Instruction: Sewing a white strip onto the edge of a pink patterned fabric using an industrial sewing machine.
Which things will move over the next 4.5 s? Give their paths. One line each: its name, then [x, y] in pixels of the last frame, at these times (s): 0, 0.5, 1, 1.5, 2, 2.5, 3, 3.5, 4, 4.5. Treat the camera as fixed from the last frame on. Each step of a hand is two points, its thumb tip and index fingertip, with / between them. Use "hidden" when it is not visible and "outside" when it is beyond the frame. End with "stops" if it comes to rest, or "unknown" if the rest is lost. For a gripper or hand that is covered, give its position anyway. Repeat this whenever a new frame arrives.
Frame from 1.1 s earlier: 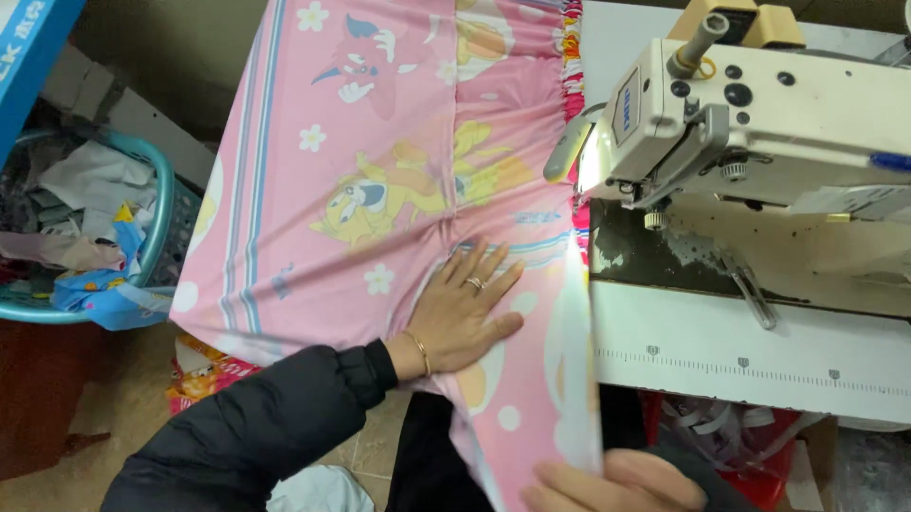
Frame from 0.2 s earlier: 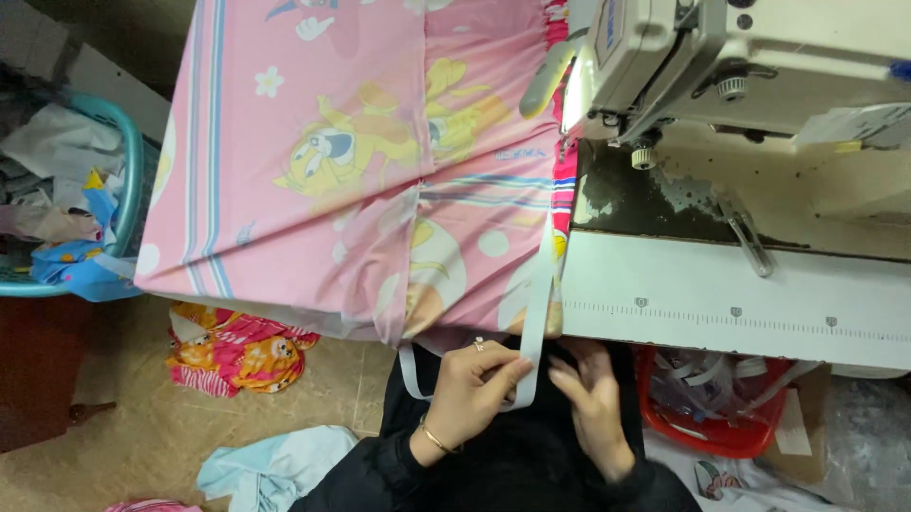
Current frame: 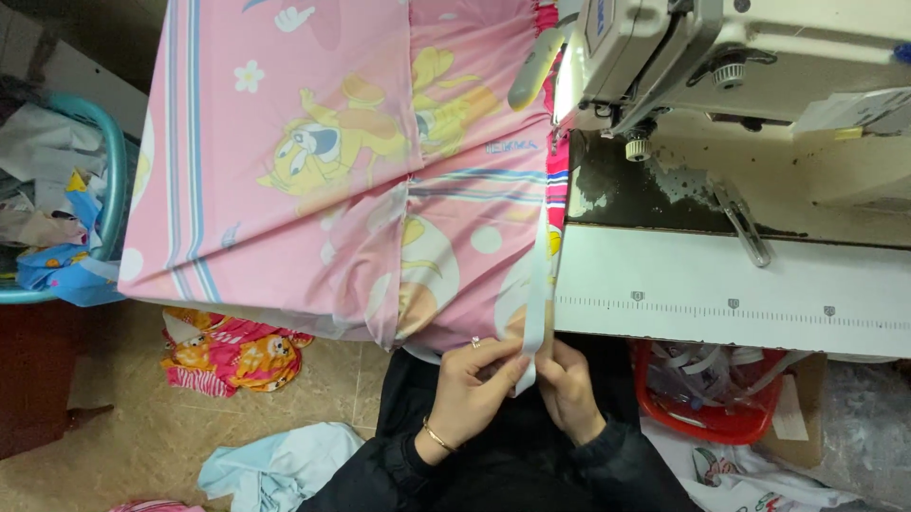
pink cartoon-patterned fabric: [373, 165] [378, 180] [388, 177] [388, 180] [372, 154] [373, 86] [380, 71] [364, 88] [346, 90] [352, 121]
white elastic strip: [537, 306] [576, 325] [601, 317] [580, 331] [543, 322] [541, 280] [540, 305] [527, 288] [524, 289] [524, 269]
left hand: [525, 362]/[529, 345] [578, 403]/[590, 387] [617, 402]/[634, 388] [612, 410]/[621, 402] [542, 96]/[560, 35] [592, 14]/outside outside [579, 78]/[570, 85] [566, 12]/[549, 23] [527, 383]/[548, 384]
right hand: [536, 365]/[525, 355] [589, 382]/[607, 363] [635, 368]/[640, 362] [636, 382]/[605, 372] [563, 388]/[550, 377] [556, 311]/[534, 308] [565, 268]/[533, 256] [530, 321]/[522, 295] [539, 267]/[520, 255] [672, 238]/[677, 222]

